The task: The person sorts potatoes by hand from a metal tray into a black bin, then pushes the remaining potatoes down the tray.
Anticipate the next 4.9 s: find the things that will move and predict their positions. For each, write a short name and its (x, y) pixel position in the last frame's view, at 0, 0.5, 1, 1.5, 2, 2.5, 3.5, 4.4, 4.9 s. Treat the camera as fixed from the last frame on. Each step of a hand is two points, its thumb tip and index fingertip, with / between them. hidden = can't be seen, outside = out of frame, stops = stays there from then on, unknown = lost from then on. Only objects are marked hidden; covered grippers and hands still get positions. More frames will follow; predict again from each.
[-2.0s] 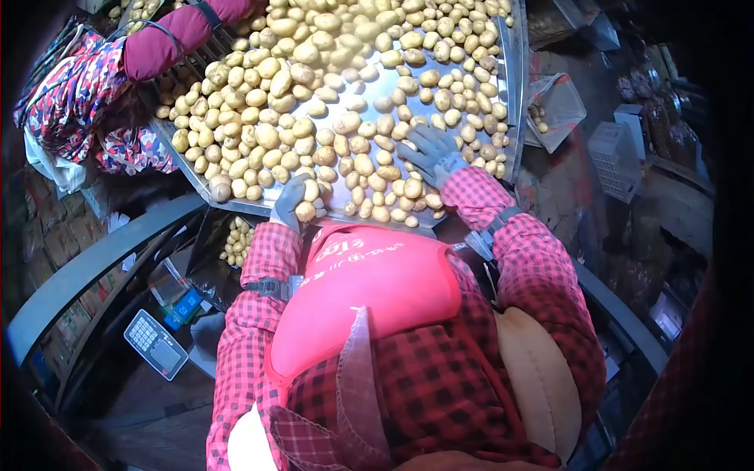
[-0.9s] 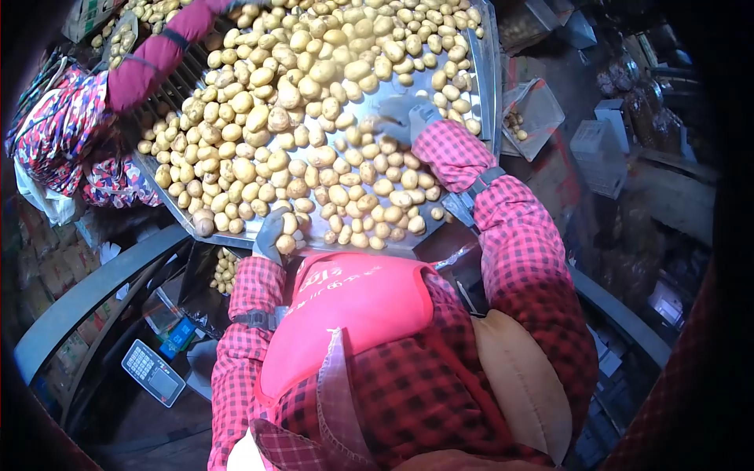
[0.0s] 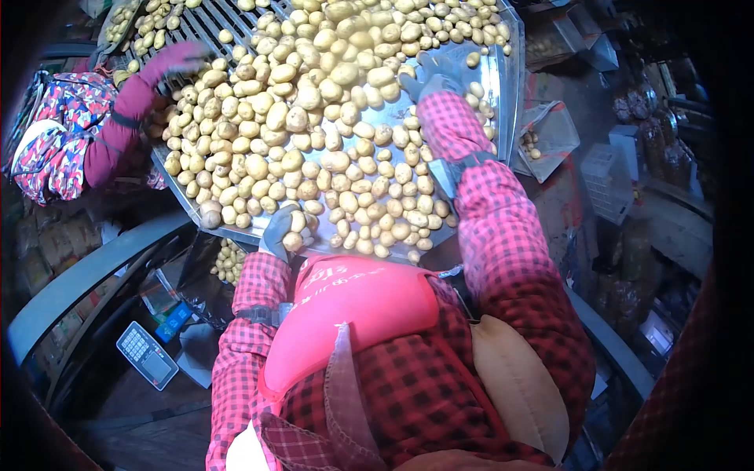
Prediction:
handful of yellow potatoes: (295, 232) (294, 237) (285, 257) (226, 290) hidden hidden hidden hidden hidden
large oval potato: hidden hidden hidden hidden (266, 273) (262, 236) (259, 168) stops
loose pile of small potatoes: (386, 194) (381, 195) (421, 171) (421, 171) (408, 179) (423, 160) (392, 186) (409, 198) (414, 180)
left hand: (290, 214)/(305, 216) (292, 223)/(304, 216) (288, 225)/(306, 215) (207, 285)/(214, 270) (247, 243)/(263, 248) (251, 191)/(240, 178) (291, 216)/(283, 194) (274, 206)/(263, 196) (273, 206)/(262, 197)
right hand: (410, 73)/(422, 59) (407, 96)/(416, 79) (292, 273)/(271, 240) (326, 171)/(330, 154) (301, 207)/(308, 189) (360, 166)/(361, 148) (406, 146)/(431, 120) (301, 244)/(291, 225) (352, 211)/(355, 198)

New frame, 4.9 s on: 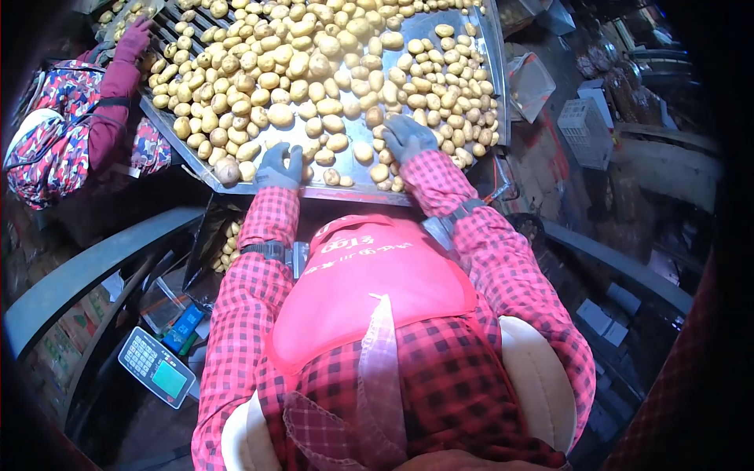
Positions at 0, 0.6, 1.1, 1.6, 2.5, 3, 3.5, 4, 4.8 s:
handful of yellow potatoes: hidden hidden hidden (320, 179) (244, 259) hidden hidden hidden hidden
large round potato: hidden hidden hidden hidden hidden hidden hidden (285, 136) (317, 168)
loose pile of small potatoes: (438, 100) (450, 94) (453, 86) (453, 86) (453, 86) (453, 86) (453, 86) (425, 112) (431, 110)
left hand: (298, 150)/(283, 146) (296, 150)/(281, 144) (294, 148)/(280, 143) (318, 154)/(329, 137) (215, 278)/(224, 274) (288, 132)/(281, 119) (303, 130)/(301, 120) (300, 130)/(282, 122) (295, 149)/(317, 142)
right hand: (386, 135)/(386, 125) (335, 110)/(340, 106) (356, 146)/(356, 139) (346, 169)/(343, 149) (352, 99)/(352, 86) (326, 92)/(320, 88) (520, 100)/(512, 96) (416, 97)/(436, 73) (406, 134)/(412, 120)

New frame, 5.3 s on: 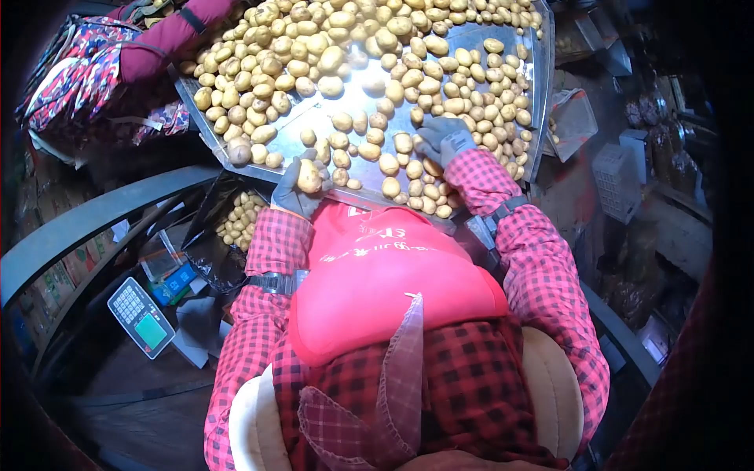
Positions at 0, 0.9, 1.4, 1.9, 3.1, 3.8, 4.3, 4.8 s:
large round potato: (310, 177) (327, 78) (308, 108) (303, 230) (261, 261) (307, 202) (263, 239) (255, 327)
left hand: (289, 161)/(312, 151) (343, 94)/(341, 71) (329, 107)/(307, 94) (308, 205)/(308, 195) (230, 259)/(250, 240) (294, 199)/(298, 174) (242, 233)/(254, 217) (246, 322)/(253, 318)
right hand: (421, 146)/(426, 138) (397, 161)/(395, 133) (383, 126)/(382, 112) (333, 109)/(318, 92) (375, 163)/(369, 132) (316, 216)/(299, 189) (355, 142)/(350, 140) (412, 158)/(407, 153)

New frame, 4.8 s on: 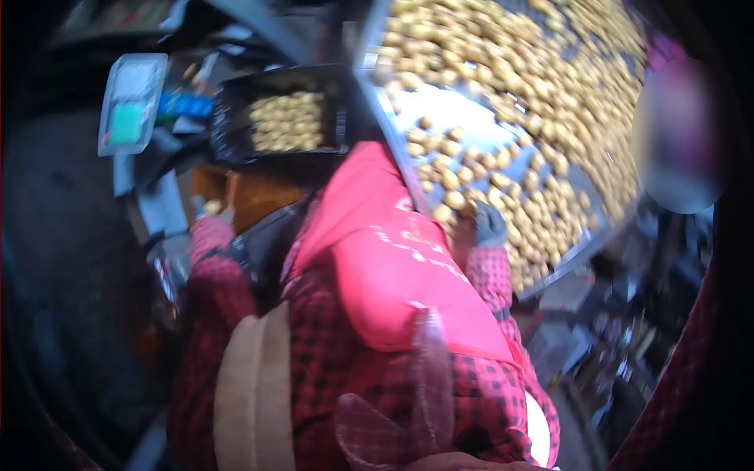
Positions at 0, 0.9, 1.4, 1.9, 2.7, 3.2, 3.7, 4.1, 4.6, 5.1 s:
handful of yellow potatoes: hidden hidden hidden (470, 138) (457, 166) (448, 184) (290, 123) hidden hidden hidden
handful of yellow potatoes: hidden hidden hidden hidden hidden hidden hidden (483, 223) (432, 199) hidden
loose pile of small potatoes: (524, 212) (547, 235) (575, 247) (575, 247) (575, 247) (575, 247) (519, 231) (539, 245) (518, 233) (495, 220)
left hand: (209, 196)/(216, 199) (487, 196)/(495, 178) (482, 183)/(483, 167) (496, 128)/(495, 139) (501, 157)/(500, 146) (469, 154)/(476, 174) (281, 94)/(268, 91) (486, 197)/(483, 214) (456, 191)/(449, 198) (426, 134)/(429, 112)
right hand: (481, 211)/(479, 204) (486, 258)/(486, 253) (493, 252)/(495, 245) (515, 174)/(533, 168) (536, 171)/(547, 164) (498, 210)/(510, 191) (479, 240)/(484, 229) (472, 231)/(494, 216) (496, 211)/(519, 203) (526, 246)/(542, 249)

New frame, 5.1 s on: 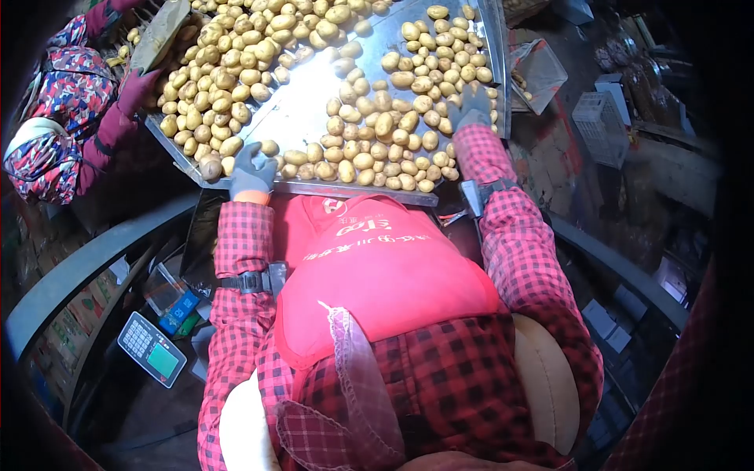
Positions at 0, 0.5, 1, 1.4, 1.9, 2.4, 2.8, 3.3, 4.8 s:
loose pile of small potatoes: (401, 124) (416, 105) (404, 112) (389, 115) (380, 118) (391, 113) (381, 133) (364, 138) (364, 138)
left hand: (273, 160)/(256, 147) (290, 154)/(281, 148) (282, 151)/(272, 143) (296, 150)/(292, 146) (295, 150)/(292, 147) (295, 152)/(290, 150) (293, 151)/(289, 147) (291, 151)/(289, 150) (198, 236)/(216, 218)
right hand: (452, 102)/(466, 86) (380, 169)/(369, 144) (442, 78)/(455, 64) (428, 27)/(442, 18) (431, 107)/(436, 82) (339, 104)/(339, 74) (420, 70)/(421, 67) (375, 36)/(386, 28) (363, 49)/(364, 43)

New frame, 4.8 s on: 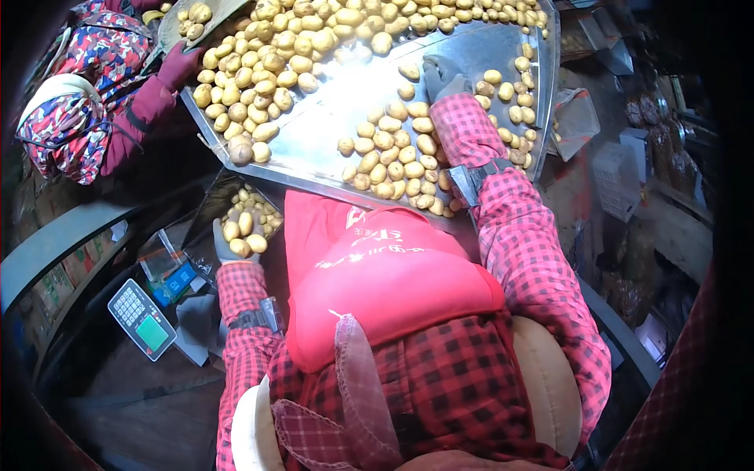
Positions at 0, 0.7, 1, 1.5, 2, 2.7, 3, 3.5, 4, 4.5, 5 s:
pair of yellow potatoes: hidden hidden hidden hidden hidden hidden hidden (438, 66) (388, 113) (299, 164) (305, 161)
loose pile of small potatoes: (401, 155) (447, 135) (459, 136) (472, 135) (449, 145) (441, 148) (440, 148) (419, 153) (419, 153) (451, 153) (485, 152)
left hand: (215, 219)/(237, 203) (360, 181)/(340, 137) (368, 183)/(350, 136) (397, 194)/(390, 137) (327, 148)/(320, 146) (326, 147)/(319, 145) (325, 146)/(318, 144) (328, 147)/(316, 143) (332, 120)/(357, 125) (278, 140)/(303, 143) (289, 146)/(305, 139)
right hand: (424, 66)/(426, 59) (389, 150)/(386, 126) (425, 161)/(430, 132) (434, 194)/(431, 184) (459, 162)/(470, 145) (501, 124)/(513, 118) (490, 101)/(491, 94) (428, 62)/(437, 53) (376, 122)/(382, 96) (465, 159)/(467, 145) (419, 212)/(420, 203)

